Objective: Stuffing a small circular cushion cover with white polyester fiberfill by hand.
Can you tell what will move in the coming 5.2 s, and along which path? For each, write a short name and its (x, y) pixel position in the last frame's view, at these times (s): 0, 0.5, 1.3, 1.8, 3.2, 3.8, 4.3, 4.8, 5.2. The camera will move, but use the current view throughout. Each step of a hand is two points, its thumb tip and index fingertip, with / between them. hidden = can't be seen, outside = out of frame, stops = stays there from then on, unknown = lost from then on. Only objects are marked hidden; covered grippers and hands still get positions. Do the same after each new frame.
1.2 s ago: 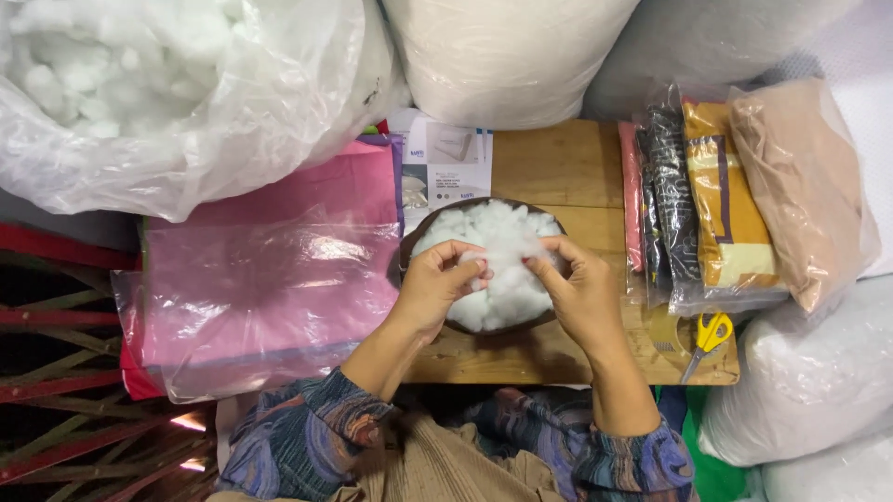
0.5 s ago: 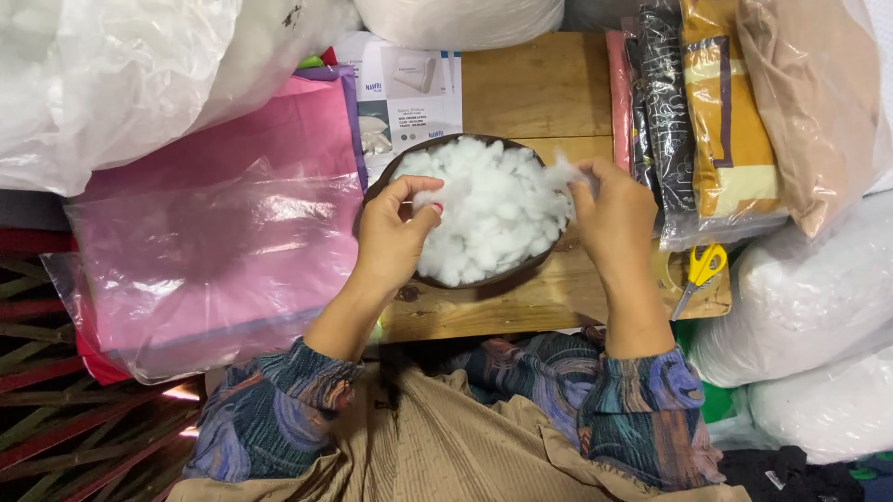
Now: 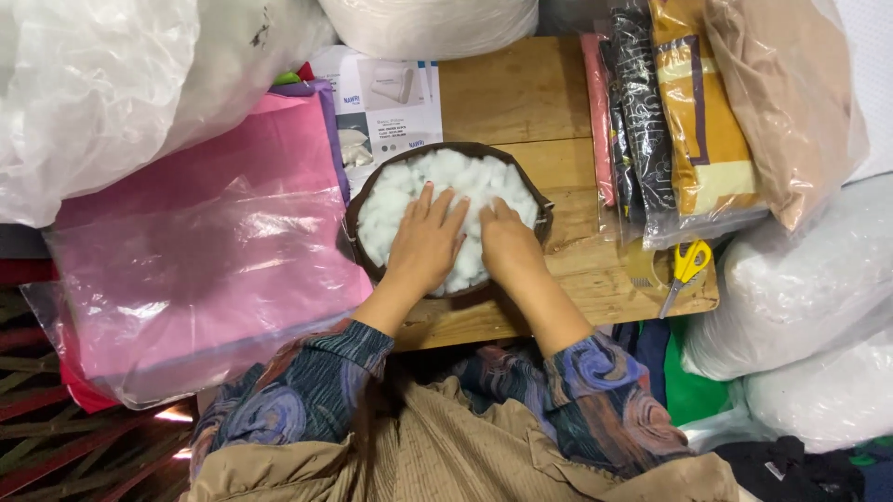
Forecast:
left hand: (461, 235)/(465, 202) (457, 245)/(457, 201) (422, 232)/(419, 195) (429, 279)/(430, 211) (411, 264)/(420, 233) (442, 262)/(436, 215) (428, 282)/(432, 226) (425, 275)/(432, 228) (442, 244)/(441, 205)
right hand: (493, 239)/(486, 212) (500, 215)/(498, 195) (448, 232)/(439, 201) (447, 203)/(443, 169) (486, 198)/(502, 174) (436, 232)/(445, 194) (453, 227)/(466, 182) (436, 255)/(434, 209) (473, 221)/(465, 187)

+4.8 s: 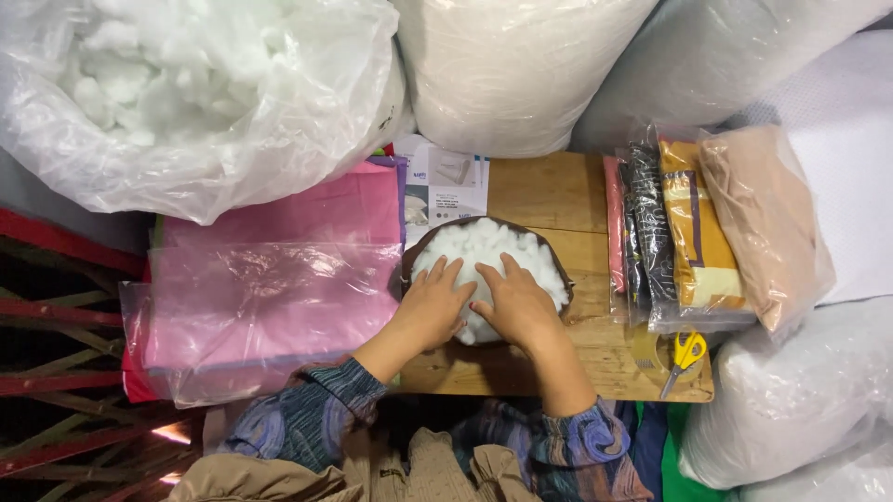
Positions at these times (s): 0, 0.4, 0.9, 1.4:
left hand: (460, 323)/(472, 284) (480, 298)/(483, 266) (478, 302)/(483, 261) (471, 275)/(474, 262)
right hand: (478, 304)/(480, 267) (509, 283)/(504, 255) (483, 296)/(490, 257) (501, 296)/(504, 259)

